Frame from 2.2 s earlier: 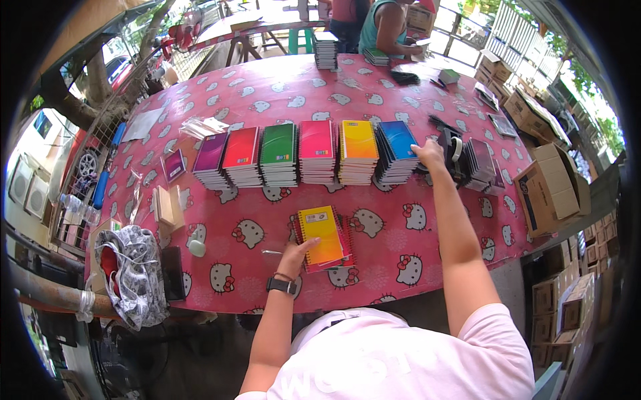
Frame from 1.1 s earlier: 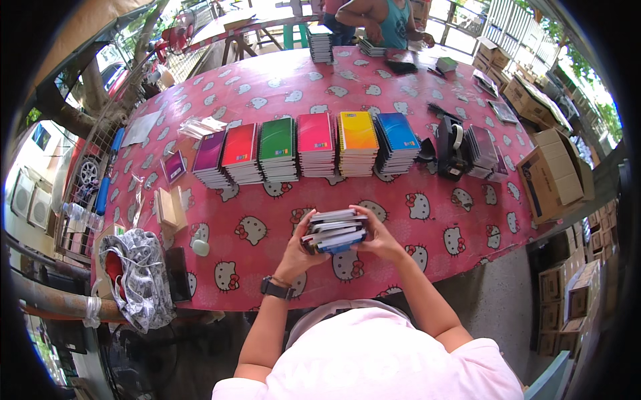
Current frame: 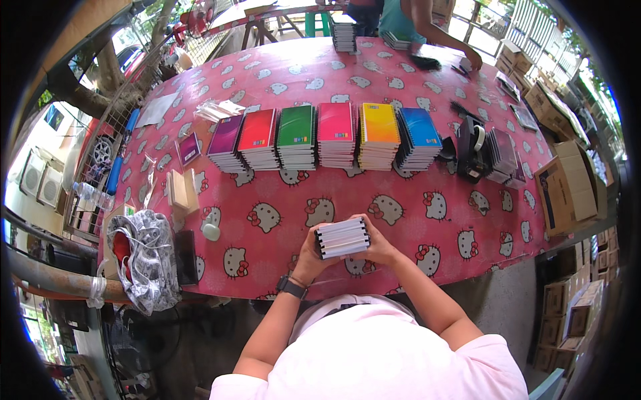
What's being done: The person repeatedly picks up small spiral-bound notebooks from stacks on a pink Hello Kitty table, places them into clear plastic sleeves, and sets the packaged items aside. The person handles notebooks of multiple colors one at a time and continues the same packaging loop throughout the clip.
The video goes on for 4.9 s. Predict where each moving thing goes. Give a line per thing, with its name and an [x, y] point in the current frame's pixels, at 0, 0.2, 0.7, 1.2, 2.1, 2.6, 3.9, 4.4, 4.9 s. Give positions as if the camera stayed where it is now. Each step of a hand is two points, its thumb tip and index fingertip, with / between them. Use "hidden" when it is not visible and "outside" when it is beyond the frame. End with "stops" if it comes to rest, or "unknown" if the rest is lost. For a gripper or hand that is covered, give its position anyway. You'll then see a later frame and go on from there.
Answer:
bundle of small spiral notebooks: [343, 239] [341, 226] [333, 221] [334, 215] [332, 221] stops
clear plastic wrapping sheet: [348, 246] [348, 246] [353, 231] [340, 213] [338, 224] [334, 222] [328, 218] [333, 222] [331, 222]
left hand: [345, 258]/[329, 226] [342, 241]/[329, 221] [333, 218]/[305, 211] [338, 217]/[321, 204] [334, 223]/[317, 209] [311, 219]/[304, 213] [307, 164]/[300, 154] [324, 236]/[318, 210] [337, 240]/[330, 205]
right hand: [347, 256]/[349, 222] [348, 242]/[350, 215] [388, 214]/[392, 211] [343, 247]/[337, 236] [340, 220]/[348, 206] [330, 227]/[334, 200] [326, 218]/[334, 217] [345, 243]/[332, 213] [332, 255]/[331, 199]

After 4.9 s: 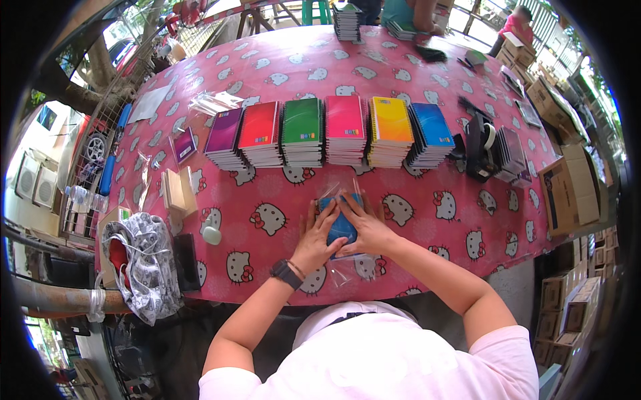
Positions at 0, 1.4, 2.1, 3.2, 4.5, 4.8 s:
left hand: [345, 242]/[338, 206] [349, 242]/[341, 204] [332, 260]/[321, 221] [332, 255]/[337, 251] [327, 270]/[352, 243] [332, 273]/[356, 242]
right hand: [340, 258]/[339, 199] [369, 198]/[374, 185] [370, 249]/[369, 208] [388, 251]/[367, 242] [486, 163]/[485, 165] [422, 171]/[421, 176]

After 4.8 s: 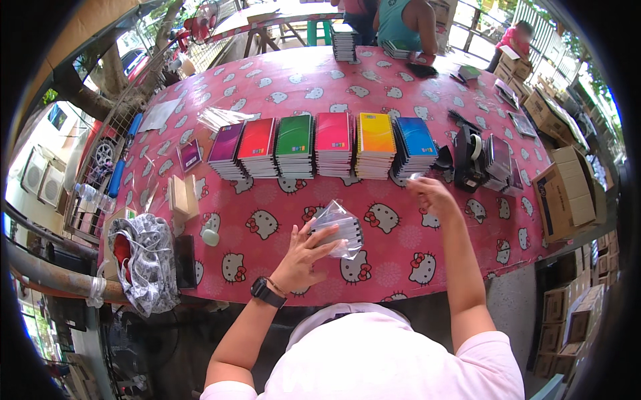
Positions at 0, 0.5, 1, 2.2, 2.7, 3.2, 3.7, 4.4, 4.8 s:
clear plastic wrapping sheet: [337, 229] [344, 225] [338, 230] [337, 239] [332, 241] [331, 243] [342, 239] [347, 233] [346, 233]
left hand: [321, 273]/[344, 244] [332, 270]/[346, 235] [343, 249]/[327, 210] [352, 266]/[346, 236] [347, 268]/[341, 236] [347, 272]/[342, 237] [354, 272]/[344, 229] [349, 254]/[352, 202] [353, 260]/[332, 210]
right hand: [413, 182]/[412, 187] [376, 239]/[387, 222] [347, 226]/[348, 220] [350, 216]/[348, 213] [480, 165]/[480, 173] [442, 177]/[439, 184] [333, 232]/[344, 219] [377, 264]/[375, 259] [356, 251]/[356, 222]

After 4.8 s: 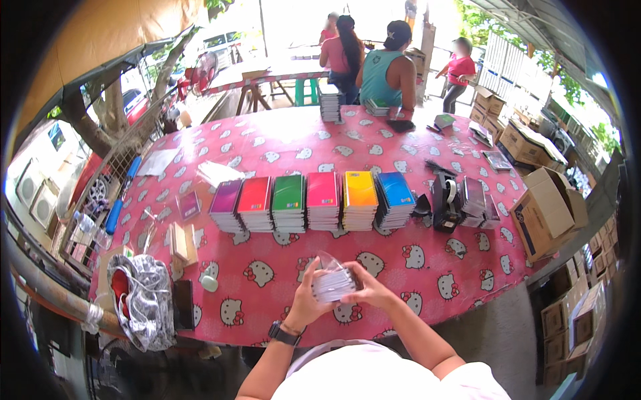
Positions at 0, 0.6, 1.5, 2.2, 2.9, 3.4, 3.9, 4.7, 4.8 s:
left hand: [340, 302]/[318, 259] [341, 304]/[305, 256] [304, 300]/[308, 281] [305, 312]/[311, 285] [310, 316]/[331, 286] [311, 314]/[332, 287] [318, 316]/[337, 285] [316, 256]/[317, 245] [310, 253]/[310, 241]
right hand: [343, 293]/[340, 269] [358, 285]/[349, 255] [357, 302]/[337, 286] [362, 303]/[341, 284] [381, 257]/[371, 242] [454, 207]/[456, 209] [362, 243]/[365, 248] [340, 277]/[339, 260] [339, 276]/[338, 261]

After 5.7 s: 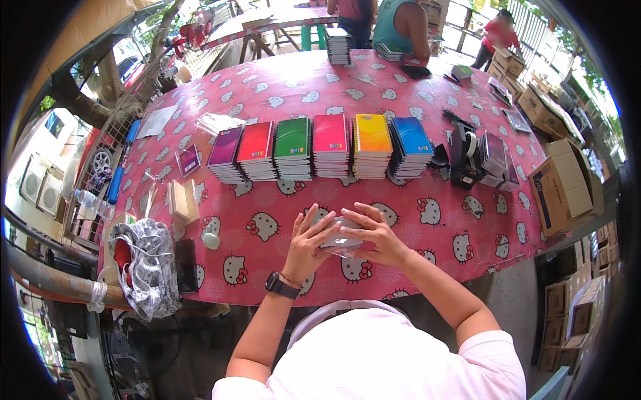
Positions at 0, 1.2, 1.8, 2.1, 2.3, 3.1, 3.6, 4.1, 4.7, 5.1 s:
bundle of small spiral notebooks: [343, 235] [340, 233] [341, 232] [337, 235] [338, 234] [343, 235] [342, 237] [369, 226] [515, 171] [505, 164]
clear plastic wrapping sheet: [343, 235] [340, 233] [341, 232] [337, 235] [338, 234] [343, 235] [342, 237] [369, 226] [515, 171] [505, 164]
left hand: [336, 250]/[340, 224] [336, 235]/[329, 216] [349, 253]/[345, 231] [351, 263]/[344, 231] [352, 262]/[345, 228] [354, 265]/[349, 228] [352, 265]/[354, 222] [370, 233]/[357, 183] [488, 170]/[477, 154] [480, 156]/[467, 145]
right hand: [350, 256]/[339, 229] [342, 249]/[347, 237] [341, 221]/[342, 219] [431, 171]/[433, 165] [475, 167]/[475, 171] [335, 230]/[348, 213] [337, 224]/[347, 214] [377, 247]/[385, 215] [524, 174]/[526, 177] [512, 165]/[508, 164]

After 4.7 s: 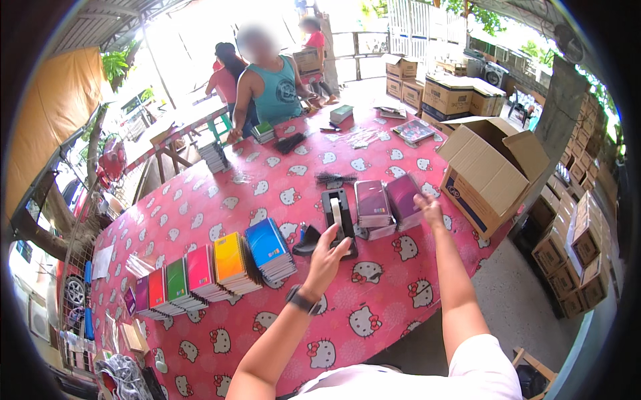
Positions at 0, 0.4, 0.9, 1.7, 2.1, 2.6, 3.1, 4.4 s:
bundle of small spiral notebooks: [406, 199] [391, 199] stops
clear plastic wrapping sheet: [406, 199] [391, 199] stops
clear plastic wrapping sheet: hidden hidden hidden [102, 341] [110, 347] [154, 384] [234, 361] [223, 350]
left hand: [345, 243]/[332, 226] [357, 209]/[342, 204] [382, 258]/[374, 236] [187, 387]/[185, 384] [193, 388]/[192, 388] [160, 390]/[169, 371] [208, 366]/[206, 364] [237, 370]/[232, 369]
right hand: [419, 195]/[426, 192] [401, 193]/[401, 192] [404, 188]/[409, 180] [134, 348]/[132, 346] [125, 355]/[123, 352] [200, 374]/[189, 375] [305, 357]/[296, 356] [286, 356]/[262, 320]

